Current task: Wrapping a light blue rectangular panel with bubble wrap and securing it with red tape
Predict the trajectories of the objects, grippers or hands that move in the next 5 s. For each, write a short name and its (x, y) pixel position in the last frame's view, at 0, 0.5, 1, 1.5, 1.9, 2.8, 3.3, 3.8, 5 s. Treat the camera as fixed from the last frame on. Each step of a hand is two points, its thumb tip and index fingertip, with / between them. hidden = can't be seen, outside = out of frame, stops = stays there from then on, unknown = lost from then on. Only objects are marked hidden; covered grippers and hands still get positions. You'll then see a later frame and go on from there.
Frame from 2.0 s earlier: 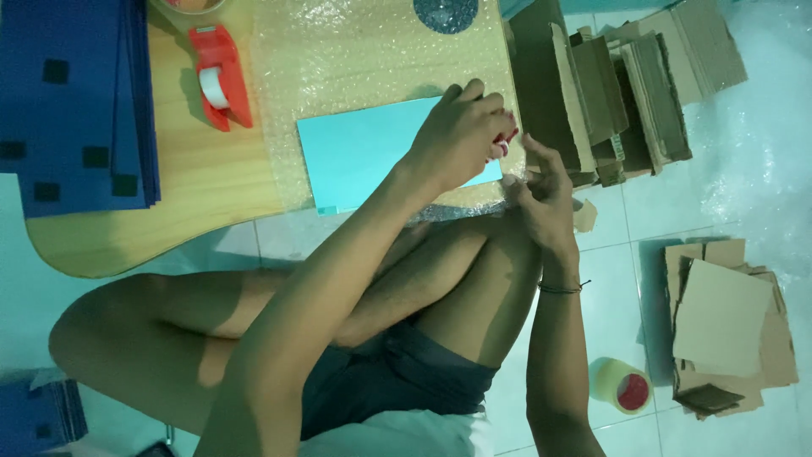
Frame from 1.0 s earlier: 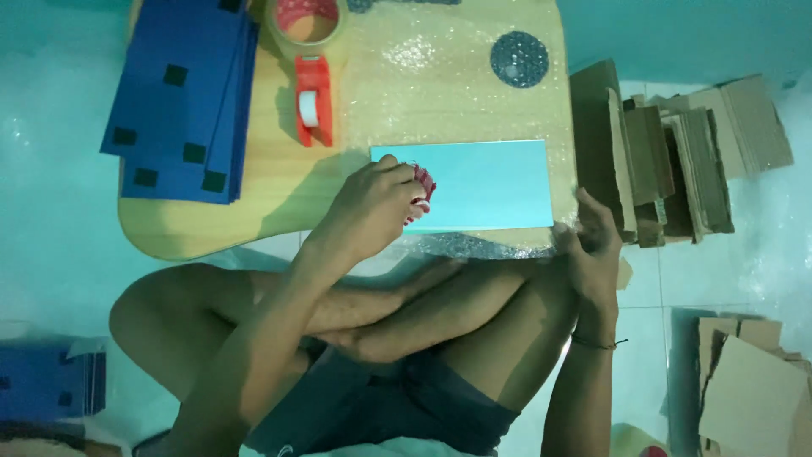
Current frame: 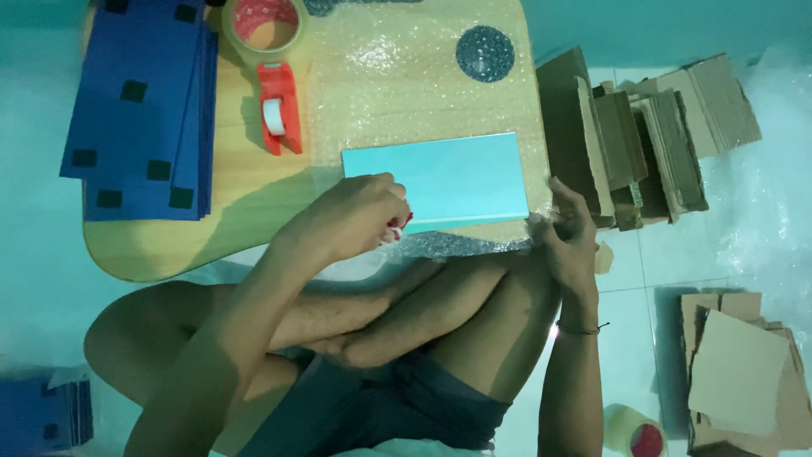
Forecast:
red and white checkered cloth: (396, 223) (494, 205) (508, 139) (505, 198) (397, 169) (512, 197) (536, 167) (440, 162) (464, 212)
left hand: (391, 236)/(384, 232) (499, 203)/(489, 209) (504, 145)/(508, 150) (496, 209)/(501, 210) (397, 185)/(404, 182) (505, 206)/(504, 210) (538, 177)/(529, 189) (427, 174)/(436, 188) (461, 223)/(457, 232)

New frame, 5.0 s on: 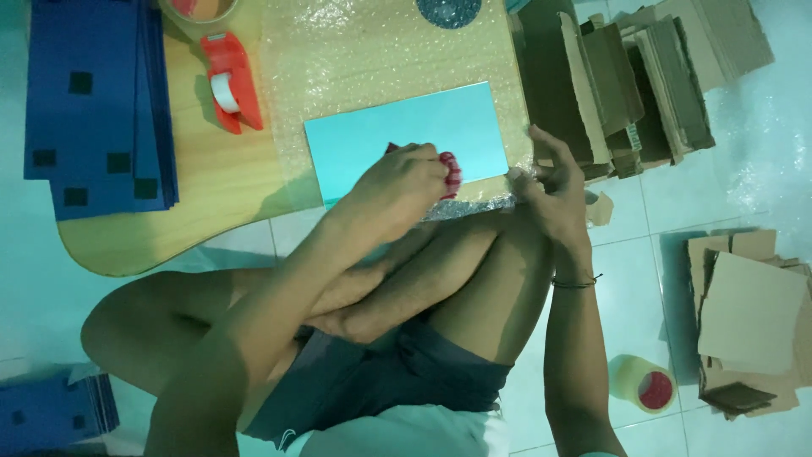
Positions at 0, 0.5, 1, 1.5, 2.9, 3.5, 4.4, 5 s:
red and white checkered cloth: (444, 175) (505, 159) (454, 113) (364, 146) (488, 110) (496, 159) (207, 167) (171, 180)
left hand: (442, 188)/(439, 197) (484, 162)/(487, 177) (439, 133)/(460, 123) (362, 178)/(363, 160) (484, 129)/(493, 125) (480, 168)/(486, 167) (200, 198)/(201, 180) (266, 203)/(250, 165)
right hand: (512, 172)/(532, 133) (512, 176)/(532, 134) (514, 164)/(532, 123) (518, 167)/(537, 127) (508, 177)/(525, 134) (504, 172)/(525, 133) (514, 176)/(534, 137) (426, 246)/(422, 240)

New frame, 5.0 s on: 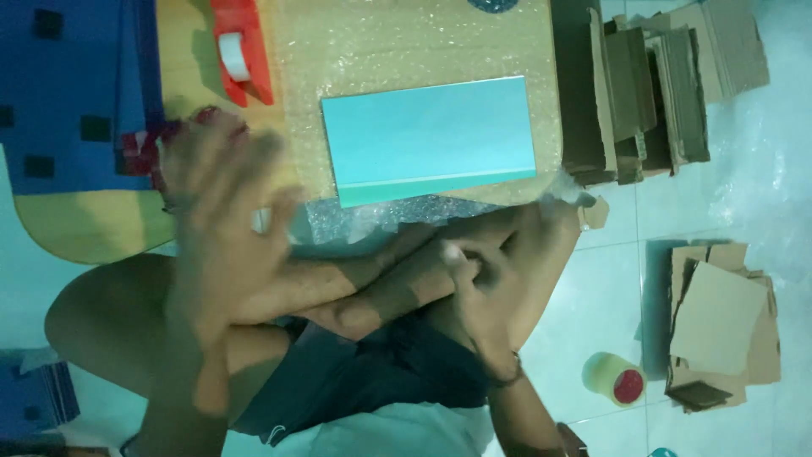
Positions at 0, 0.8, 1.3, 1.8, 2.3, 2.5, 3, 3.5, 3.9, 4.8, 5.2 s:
left hand: (301, 191)/(290, 148) (440, 216)/(433, 207) (423, 209)/(429, 210) (456, 217)/(448, 213) (451, 209)/(447, 200) (452, 210)/(447, 199) (448, 205)/(452, 199) (454, 212)/(452, 201) (394, 255)/(385, 246) (355, 225)/(346, 219) (360, 266)/(367, 252)
right hand: (456, 251)/(451, 244) (439, 223)/(430, 228) (436, 221)/(430, 221) (437, 229)/(430, 235) (444, 222)/(431, 219) (443, 219)/(432, 217) (437, 217)/(425, 219) (421, 236)/(412, 232) (395, 249)/(389, 248) (407, 229)/(395, 246) (402, 233)/(391, 232)

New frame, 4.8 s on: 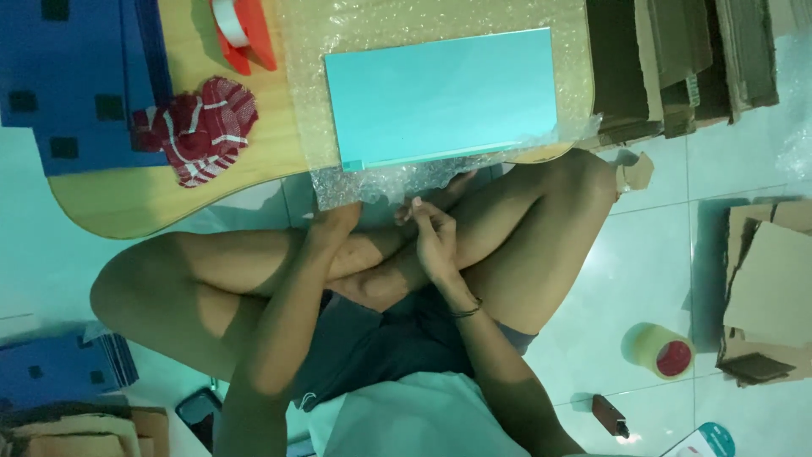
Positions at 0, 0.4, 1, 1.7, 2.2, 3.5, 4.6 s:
left hand: (362, 199)/(354, 193) (364, 239)/(371, 225) (383, 184)/(389, 189) (374, 179)/(395, 185) (412, 189)/(402, 186) (423, 182)/(406, 181) (417, 178)/(412, 175)
right hand: (412, 199)/(401, 218) (403, 203)/(393, 202) (399, 204)/(395, 205) (397, 202)/(395, 208) (407, 203)/(403, 211) (408, 206)/(401, 203) (412, 205)/(404, 203)

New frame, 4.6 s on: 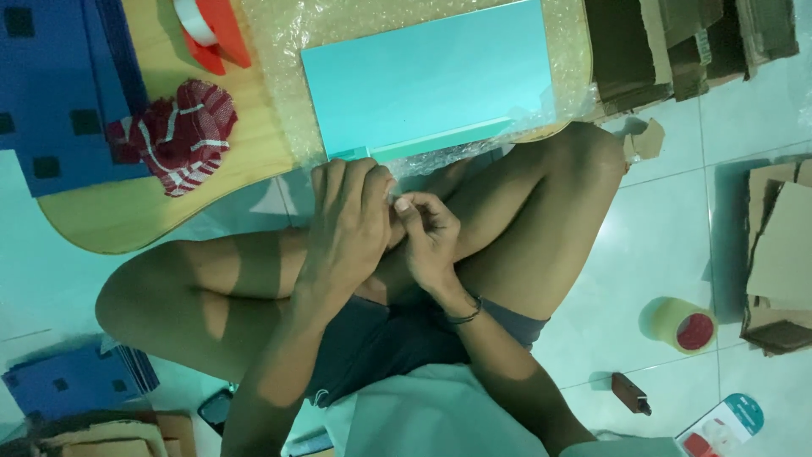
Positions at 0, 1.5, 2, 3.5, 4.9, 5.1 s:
clear bubble wrap sheet: (416, 53) (419, 45) (443, 35) (414, 48) (408, 54) (405, 56)
left hand: (400, 179)/(395, 175) (368, 181)/(359, 161) (360, 205)/(345, 173) (524, 161)/(534, 157) (520, 156)/(529, 158) (515, 154)/(529, 155)
right hand: (402, 203)/(394, 202) (385, 173)/(392, 152) (373, 187)/(379, 196) (537, 179)/(525, 180) (515, 180)/(518, 181) (517, 179)/(518, 187)

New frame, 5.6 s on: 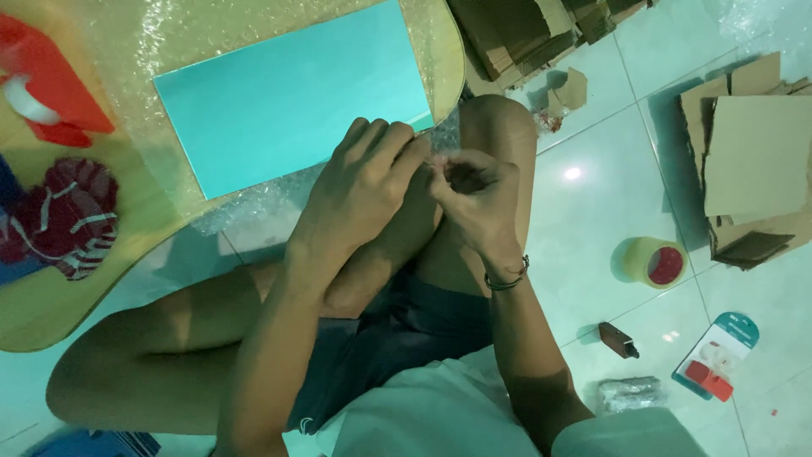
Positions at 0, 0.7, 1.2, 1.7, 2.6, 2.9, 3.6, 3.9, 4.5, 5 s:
clear bubble wrap sheet: (269, 63) (271, 65) (271, 63) (272, 64) (270, 65) (278, 66) (271, 62) (274, 64) (248, 64) (286, 78)
left hand: (419, 142)/(427, 148) (427, 141)/(432, 147) (426, 141)/(430, 150) (423, 137)/(431, 144) (446, 147)/(440, 144) (453, 145)/(443, 140) (472, 157)/(452, 138) (452, 138)/(447, 142) (416, 110)/(411, 114) (364, 243)/(355, 221)
right hand: (432, 171)/(432, 173) (437, 174)/(446, 172) (442, 174)/(449, 176) (440, 177)/(443, 176) (447, 180)/(450, 184) (448, 182)/(450, 188) (450, 174)/(452, 184) (454, 171)/(450, 162) (470, 170)/(460, 166) (376, 232)/(373, 224)

